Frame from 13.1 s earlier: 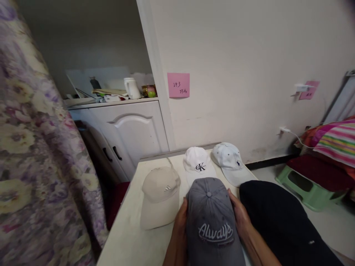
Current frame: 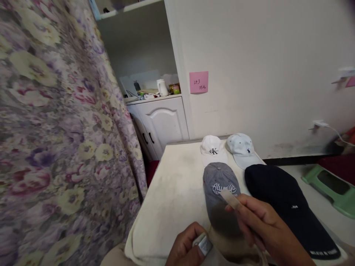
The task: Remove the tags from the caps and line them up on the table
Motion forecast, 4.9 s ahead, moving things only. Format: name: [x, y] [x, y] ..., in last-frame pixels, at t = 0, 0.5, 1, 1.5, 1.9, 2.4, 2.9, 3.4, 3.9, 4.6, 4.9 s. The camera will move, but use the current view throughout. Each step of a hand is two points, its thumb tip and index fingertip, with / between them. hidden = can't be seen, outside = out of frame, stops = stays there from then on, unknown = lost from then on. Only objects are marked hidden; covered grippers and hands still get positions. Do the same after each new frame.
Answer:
beige cap: [230, 251] [220, 261] outside outside outside outside outside outside outside outside [229, 265]
right hand: [234, 205]/[226, 213] [219, 236]/[220, 253] [214, 252]/[217, 260] [215, 249]/[219, 258] [215, 248]/[219, 259] [221, 252]/[224, 261] [223, 255]/[225, 258] [224, 255]/[225, 258] [225, 255]/[225, 258] [221, 248]/[225, 253] [223, 247]/[225, 253]

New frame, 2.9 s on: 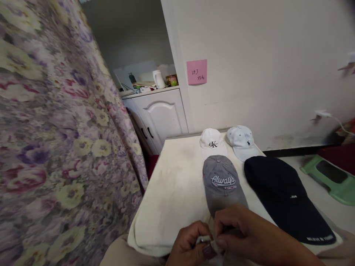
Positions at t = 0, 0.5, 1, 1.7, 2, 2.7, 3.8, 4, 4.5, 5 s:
left hand: [215, 244]/[208, 250] [214, 247]/[208, 251] [217, 246]/[208, 252] [216, 240]/[208, 250] [216, 238]/[208, 248] [215, 236]/[207, 247] [209, 238]/[206, 244] [209, 244]/[207, 246] [211, 246]/[210, 249] [212, 246]/[210, 250]
right hand: [220, 247]/[221, 250] [221, 247]/[222, 249] [221, 246]/[221, 250] [218, 239]/[221, 245] [220, 239]/[221, 244] [218, 236]/[220, 241] [215, 228]/[217, 233] [211, 230]/[215, 237] [209, 231]/[214, 238] [210, 239]/[216, 244]

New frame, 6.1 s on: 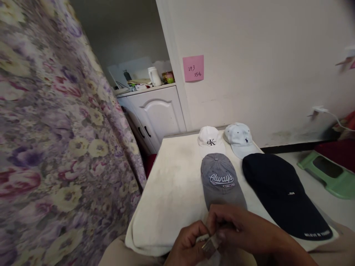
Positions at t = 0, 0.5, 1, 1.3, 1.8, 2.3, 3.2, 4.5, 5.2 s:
beige cap: [225, 257] [225, 256] [221, 250] [218, 238] [211, 235] [206, 239] stops
left hand: [212, 244]/[208, 248] [214, 242]/[212, 250] [211, 234]/[204, 244] [209, 226]/[204, 231] [203, 225]/[202, 231] [199, 227]/[196, 232] stops
right hand: [226, 242]/[215, 239] [221, 243]/[216, 236] [212, 238]/[210, 229] [210, 230]/[209, 222] [204, 226]/[202, 219] [197, 227]/[200, 220] [199, 227]/[201, 222] [199, 223]/[198, 220] [201, 221]/[205, 224]

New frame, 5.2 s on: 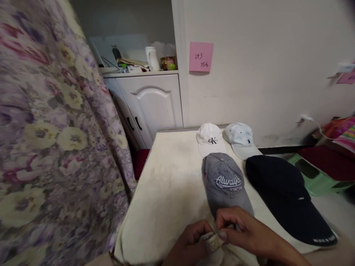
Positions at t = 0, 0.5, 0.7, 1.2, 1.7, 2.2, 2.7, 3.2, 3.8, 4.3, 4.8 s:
beige cap: [229, 256] [226, 255] [226, 257] [224, 257] [220, 257] [221, 258] [221, 258] [220, 259] [221, 259] [216, 262] [214, 263]
left hand: [217, 244]/[211, 246] [215, 244]/[208, 247] [218, 244]/[209, 248] [219, 240]/[202, 249] [203, 231]/[206, 251] [214, 241]/[210, 253] [214, 241]/[208, 250] [214, 239]/[208, 251] [215, 239]/[206, 251] [211, 244]/[207, 256] [209, 238]/[202, 255]
right hand: [219, 236]/[224, 239] [222, 234]/[224, 238] [218, 238]/[223, 243] [219, 240]/[225, 246] [217, 237]/[225, 243] [218, 235]/[227, 245] [215, 237]/[223, 245] [214, 238]/[224, 245] [212, 241]/[220, 241] [209, 247]/[215, 245] [209, 245]/[216, 244]

